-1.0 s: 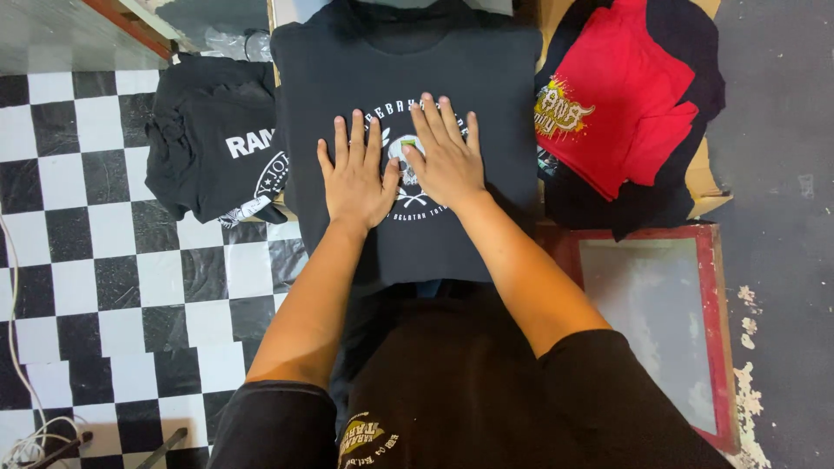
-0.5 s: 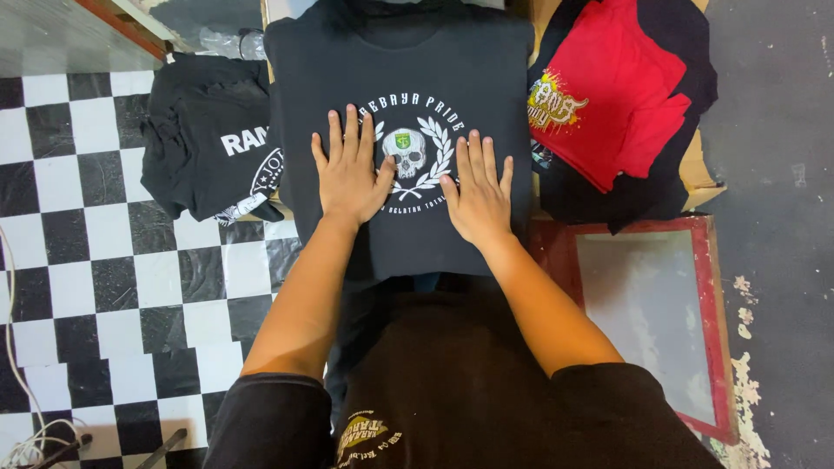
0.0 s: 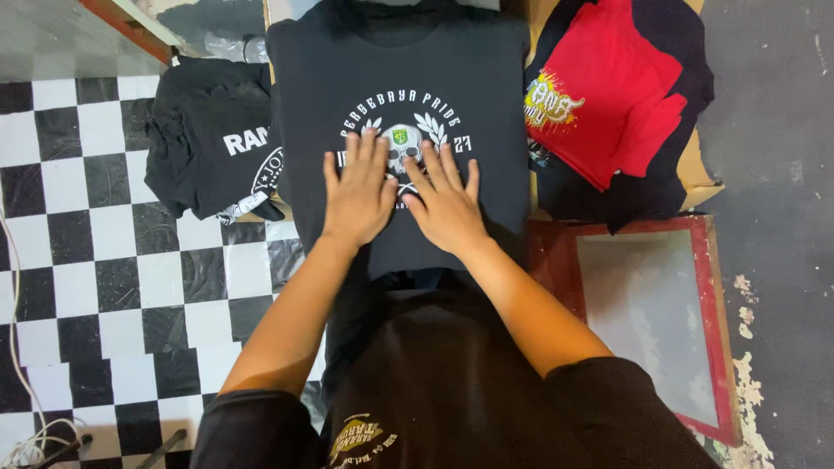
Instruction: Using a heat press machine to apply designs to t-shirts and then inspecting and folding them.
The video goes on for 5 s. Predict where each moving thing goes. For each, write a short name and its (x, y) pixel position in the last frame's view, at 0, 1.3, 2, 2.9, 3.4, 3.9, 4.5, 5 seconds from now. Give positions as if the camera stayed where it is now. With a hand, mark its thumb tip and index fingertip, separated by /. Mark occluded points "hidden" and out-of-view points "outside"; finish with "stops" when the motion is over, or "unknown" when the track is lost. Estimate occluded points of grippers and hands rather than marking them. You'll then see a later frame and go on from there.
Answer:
left hand: (395, 179)/(382, 139) (405, 173)/(395, 146) (406, 182)/(393, 144) (406, 188)/(397, 154) (404, 188)/(395, 160) (399, 185)/(393, 154) (373, 193)/(368, 160) (324, 245)/(296, 222)
right hand: (405, 197)/(408, 159) (415, 179)/(415, 141) (416, 180)/(411, 148) (419, 180)/(413, 154) (418, 180)/(416, 156) (415, 174)/(411, 148) (428, 207)/(418, 181) (498, 227)/(525, 195)

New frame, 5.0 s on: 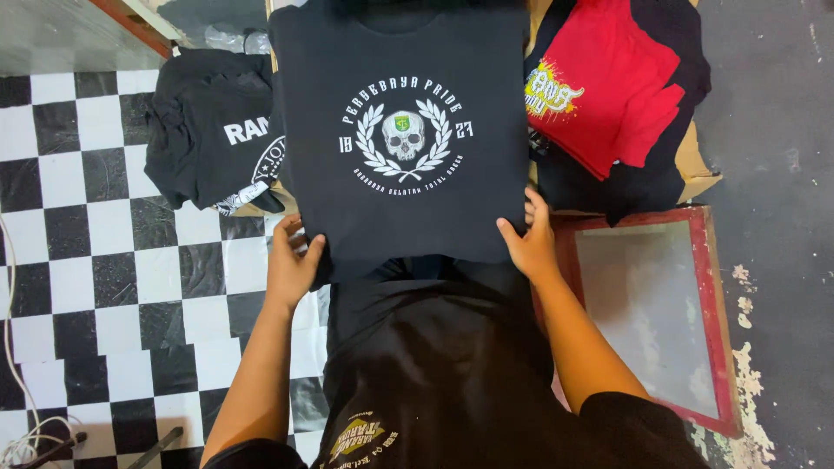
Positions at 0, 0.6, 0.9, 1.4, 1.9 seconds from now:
black t-shirt with skull and laurel print: (404, 135) (400, 123) (397, 72) (388, 24) (390, 22)
left hand: (324, 240)/(298, 218) (324, 256)/(289, 223) (325, 208)/(288, 173) (320, 166)/(283, 130) (318, 163)/(284, 129)
right hand: (498, 222)/(525, 191) (510, 241)/(533, 194) (505, 192)/(530, 149) (501, 145)/(523, 105) (502, 145)/(523, 104)

